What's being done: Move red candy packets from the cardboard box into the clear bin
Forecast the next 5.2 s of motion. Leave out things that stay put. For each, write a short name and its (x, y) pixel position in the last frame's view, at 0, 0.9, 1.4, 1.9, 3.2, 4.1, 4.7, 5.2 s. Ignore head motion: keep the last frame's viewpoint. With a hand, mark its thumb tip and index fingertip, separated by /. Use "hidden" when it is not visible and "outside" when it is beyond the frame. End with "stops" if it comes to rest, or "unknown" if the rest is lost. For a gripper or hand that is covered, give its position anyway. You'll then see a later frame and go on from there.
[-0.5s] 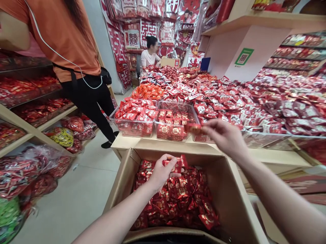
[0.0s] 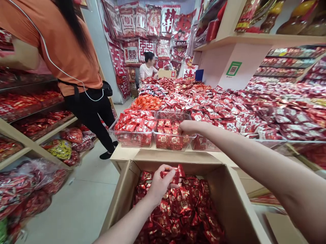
red candy packet: hidden (179, 176) (176, 170) (178, 179) (182, 130) (186, 131) hidden hidden
left hand: (175, 170)/(174, 172) (175, 171)/(176, 174) (177, 171)/(179, 170) (185, 182)/(186, 183) (182, 183)/(184, 187) (180, 177)/(179, 175) (177, 172)/(179, 172) (179, 174)/(181, 175)
right hand: (185, 134)/(182, 136) (183, 169)/(183, 171) (182, 170)/(184, 167) (180, 178)/(177, 177) (185, 135)/(182, 135) (188, 127)/(190, 125) (176, 147)/(177, 148) (170, 128)/(175, 137)

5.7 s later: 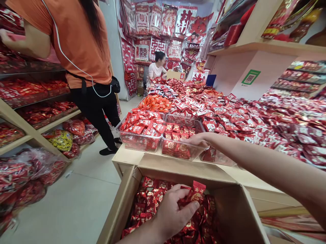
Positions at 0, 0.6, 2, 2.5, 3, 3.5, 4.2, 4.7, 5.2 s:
bunch of red candy packets: (194, 195) (196, 201) (199, 203) (199, 203) (199, 204) (199, 205) (192, 194) (174, 174) (179, 177)
left hand: (197, 203)/(201, 201) (198, 211)/(201, 208) (201, 212)/(205, 204) (202, 211)/(203, 203) (202, 212)/(203, 204) (201, 213)/(203, 205) (195, 195)/(195, 194) (168, 168)/(181, 169) (177, 173)/(178, 171)

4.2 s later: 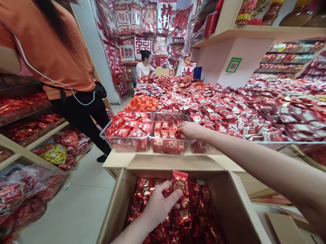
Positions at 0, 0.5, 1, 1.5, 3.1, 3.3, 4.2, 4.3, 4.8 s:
bunch of red candy packets: (179, 190) (159, 173) (164, 175) (166, 176) (173, 179) (173, 179) (175, 182) stops
left hand: (181, 191)/(183, 189) (153, 168)/(165, 167) (162, 171)/(164, 170) (163, 173)/(167, 172) (171, 179)/(169, 179) (170, 180)/(170, 180) (173, 181)/(173, 180) stops
right hand: (181, 134)/(182, 135) (182, 178)/(176, 171) (182, 136)/(179, 132) (175, 133)/(174, 133) (178, 130)/(176, 129) (180, 126)/(178, 126) (189, 137)/(185, 140) (190, 138)/(186, 141) (183, 143)/(184, 143)

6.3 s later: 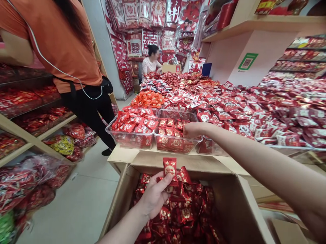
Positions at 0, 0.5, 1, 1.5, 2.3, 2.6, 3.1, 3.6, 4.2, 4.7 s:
bunch of red candy packets: (174, 176) (171, 177) (172, 181) (178, 190) (173, 192) (176, 193) (177, 190) (175, 189) (170, 183) (173, 189)
red candy packet: hidden hidden (169, 169) (181, 177) (198, 118) (188, 117) (181, 123) (176, 125) hidden hidden
left hand: (171, 175)/(173, 175) (170, 175)/(172, 175) (171, 176)/(174, 173) (184, 187)/(187, 182) (180, 187)/(182, 184) (181, 189)/(182, 186) (179, 188)/(180, 186) (179, 188)/(181, 186) (170, 174)/(169, 162) (175, 178)/(175, 179)
right hand: (187, 140)/(186, 139) (187, 147)/(188, 145) (181, 175)/(179, 170) (184, 186)/(181, 184) (198, 122)/(200, 123) (185, 124)/(188, 121) (184, 118)/(178, 120) (177, 129)/(174, 124) (182, 180)/(180, 176) (191, 177)/(191, 181)

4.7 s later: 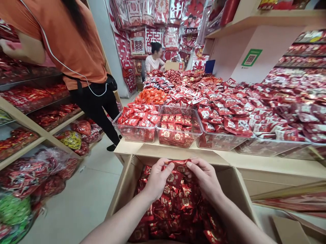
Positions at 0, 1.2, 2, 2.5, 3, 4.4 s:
bunch of red candy packets: (173, 174) (169, 171) (170, 174) (165, 168) (171, 181) (174, 177)
red candy packet: (179, 163) (176, 164) (186, 120) hidden hidden hidden
left hand: (174, 164)/(175, 166) (177, 166)/(179, 163) (175, 171)/(177, 166) (168, 161)/(167, 157) (174, 164)/(174, 156) (180, 176)/(175, 154)
right hand: (189, 164)/(189, 167) (183, 171)/(182, 172) (182, 115)/(184, 116) (182, 133)/(184, 135) (183, 170)/(181, 166) (186, 172)/(182, 175)

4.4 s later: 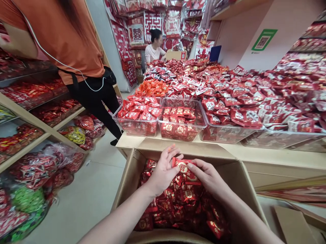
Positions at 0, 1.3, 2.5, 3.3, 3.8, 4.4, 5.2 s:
bunch of red candy packets: (177, 169) (182, 168) (177, 166) (179, 174) (184, 182) (181, 179) (180, 179)
red candy packet: (183, 167) (190, 142) hidden hidden hidden hidden hidden
handful of red candy packets: hidden hidden hidden (183, 189) (197, 178) (207, 172) (198, 184)
left hand: (183, 168)/(177, 147) (185, 168)/(186, 164) (177, 166)/(179, 158) (185, 173)/(183, 171) (191, 196)/(188, 170) (186, 170)/(189, 164) (185, 172)/(189, 174)
right hand: (189, 165)/(185, 167) (190, 130)/(188, 135) unknown

